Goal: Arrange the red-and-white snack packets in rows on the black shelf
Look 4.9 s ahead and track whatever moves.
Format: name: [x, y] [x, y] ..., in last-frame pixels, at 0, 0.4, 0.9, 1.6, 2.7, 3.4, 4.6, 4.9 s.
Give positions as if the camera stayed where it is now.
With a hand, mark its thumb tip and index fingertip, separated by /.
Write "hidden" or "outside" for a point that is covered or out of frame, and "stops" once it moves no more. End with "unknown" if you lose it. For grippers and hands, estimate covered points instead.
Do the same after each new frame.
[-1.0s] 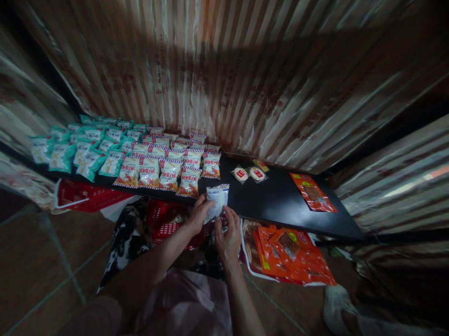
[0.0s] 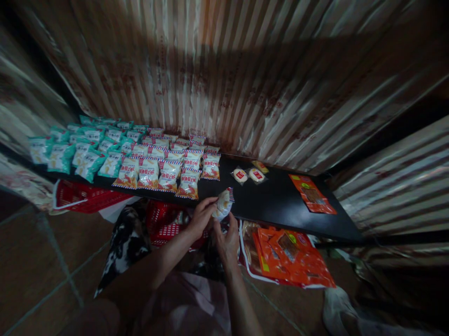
red-and-white snack packet: [223, 204] [229, 207] [227, 207] [224, 203] [220, 183] [216, 177] [212, 174] [211, 175]
left hand: [217, 206]/[219, 200] [218, 209]/[221, 203] [218, 210]/[216, 204] [215, 209]/[212, 204] [210, 199]/[211, 189] [205, 196]/[211, 188] [201, 195]/[203, 185] [201, 197]/[201, 183]
right hand: [217, 218]/[226, 210] [218, 218]/[227, 210] [223, 218]/[225, 211] [225, 213]/[230, 206] [221, 190]/[226, 185] [218, 182]/[221, 177] [214, 180]/[223, 174] [214, 181]/[222, 175]

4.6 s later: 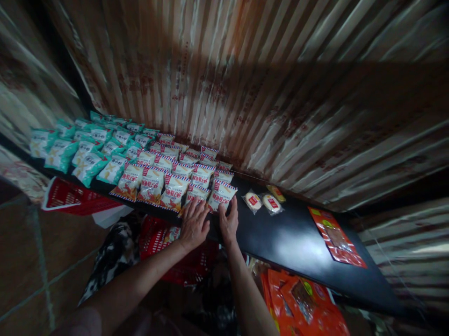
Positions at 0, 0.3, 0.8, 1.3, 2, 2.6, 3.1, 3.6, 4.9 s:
left hand: [207, 222]/[211, 209] [207, 223]/[208, 207] [202, 218]/[206, 205] [199, 213]/[206, 205] [199, 204]/[207, 197] [204, 206]/[207, 193] [204, 207]/[206, 192] [205, 208]/[207, 192] [199, 203]/[203, 190]

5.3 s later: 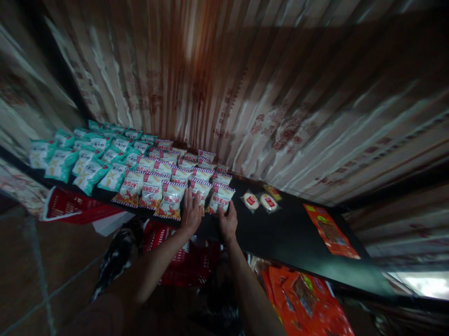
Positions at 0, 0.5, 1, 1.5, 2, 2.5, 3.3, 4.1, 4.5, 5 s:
left hand: [201, 205]/[200, 192] [201, 205]/[199, 191] [202, 206]/[200, 192] [203, 210]/[206, 197] [180, 213]/[171, 198] [178, 211]/[170, 196] [184, 206]/[177, 192] [186, 209]/[186, 196] [186, 210]/[188, 197] [183, 207]/[183, 194]

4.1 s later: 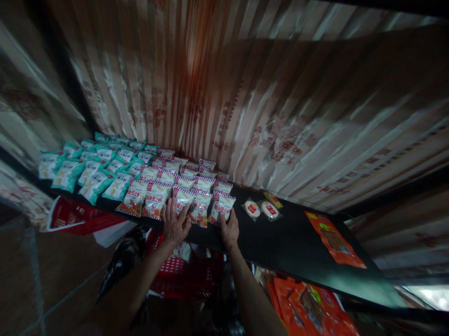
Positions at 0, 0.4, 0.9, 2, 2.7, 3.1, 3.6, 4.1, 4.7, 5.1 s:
left hand: [189, 218]/[188, 205] [188, 218]/[190, 206] [185, 216]/[185, 203] [184, 216]/[184, 202] [185, 216]/[187, 203] [184, 216]/[187, 204] [201, 226]/[207, 214] [201, 225]/[206, 213] [213, 225]/[222, 214] [214, 226]/[219, 214]

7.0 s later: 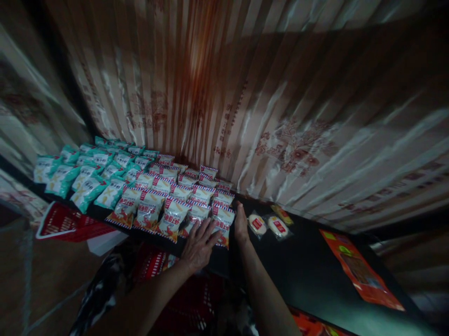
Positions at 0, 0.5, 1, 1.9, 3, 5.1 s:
left hand: [212, 246]/[222, 233] [213, 246]/[221, 233] [213, 246]/[220, 232] [211, 246]/[219, 231] [211, 244]/[217, 228] [182, 281]/[194, 263]

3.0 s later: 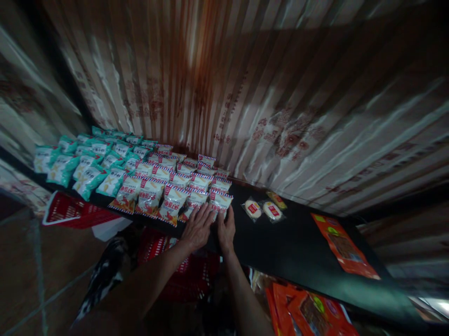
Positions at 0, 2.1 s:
left hand: [209, 226]/[215, 212] [183, 257]/[194, 242]

